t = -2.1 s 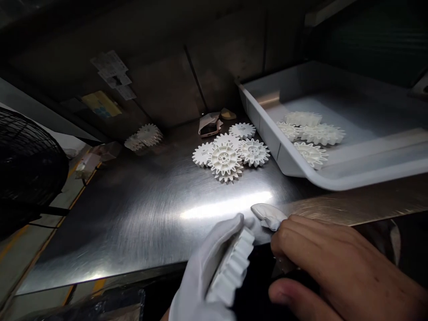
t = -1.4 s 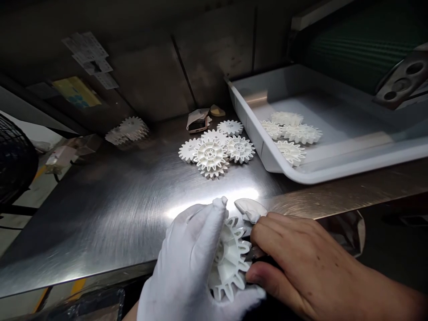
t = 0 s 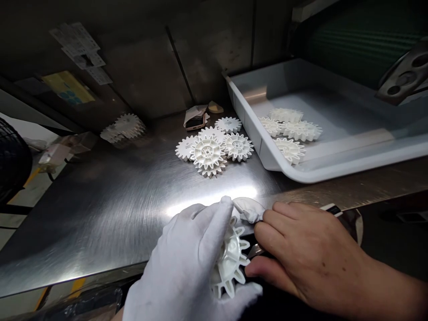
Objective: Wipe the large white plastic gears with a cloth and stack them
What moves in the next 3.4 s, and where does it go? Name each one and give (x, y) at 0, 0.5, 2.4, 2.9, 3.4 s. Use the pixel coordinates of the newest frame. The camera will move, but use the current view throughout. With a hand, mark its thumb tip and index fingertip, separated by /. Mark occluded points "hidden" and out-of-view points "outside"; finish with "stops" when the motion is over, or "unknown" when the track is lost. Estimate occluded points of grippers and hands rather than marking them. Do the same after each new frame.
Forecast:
large white plastic gear: (229, 256) (213, 229) (183, 170) stops
large white plastic gear: (289, 150) (289, 150) hidden (211, 245) (209, 257)
metal trimming knife: (257, 251) (262, 245) (290, 243) (245, 298) (242, 298)
left hand: (248, 274)/(237, 231) (225, 237)/(211, 189) unknown
right hand: (246, 268)/(268, 253) (253, 261)/(272, 251) (286, 224)/(260, 215) (223, 263)/(210, 252) (220, 272)/(212, 265)

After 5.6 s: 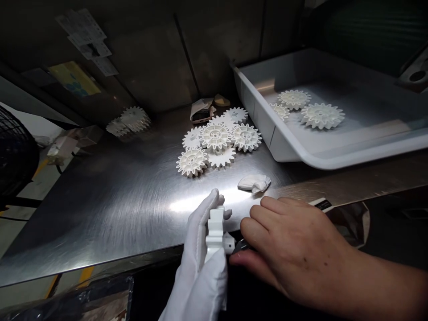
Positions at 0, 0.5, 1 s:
large white plastic gear: (217, 243) (228, 245) hidden
metal trimming knife: (243, 244) (246, 244) (257, 259)
left hand: (222, 230)/(214, 199) (233, 232)/(236, 206) unknown
right hand: (236, 257)/(255, 246) (240, 262)/(259, 245) (246, 267)/(266, 256)

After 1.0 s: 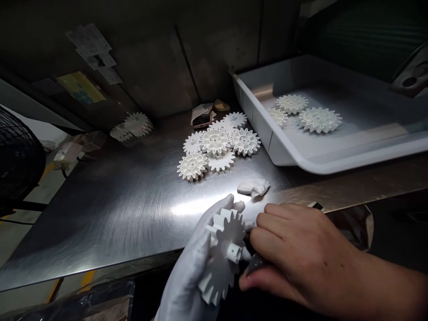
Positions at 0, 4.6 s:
large white plastic gear: (276, 117) (217, 219)
metal trimming knife: (255, 263) (299, 234)
right hand: (243, 271)/(264, 260) (280, 219)/(272, 224)

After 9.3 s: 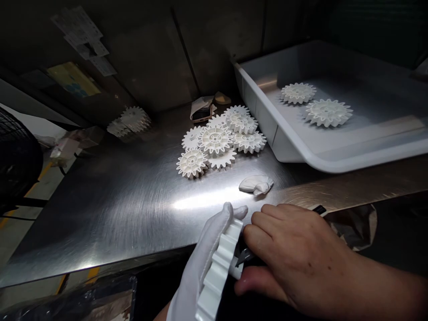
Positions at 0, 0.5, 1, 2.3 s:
large white plastic gear: (221, 268) (217, 260) (213, 252) (233, 256)
metal trimming knife: (246, 256) (250, 265) (289, 259) (278, 235)
right hand: (233, 287)/(257, 254) (234, 288)/(265, 264) (281, 244)/(264, 250) (276, 259)/(277, 246)

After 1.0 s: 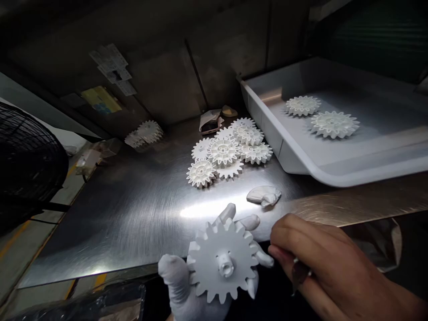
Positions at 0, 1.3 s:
large white plastic gear: (223, 261) (243, 266)
metal trimming knife: (298, 272) (286, 247)
left hand: (175, 251)/(229, 214) (252, 307)/(221, 215)
right hand: (290, 257)/(273, 261) (284, 270)/(286, 258)

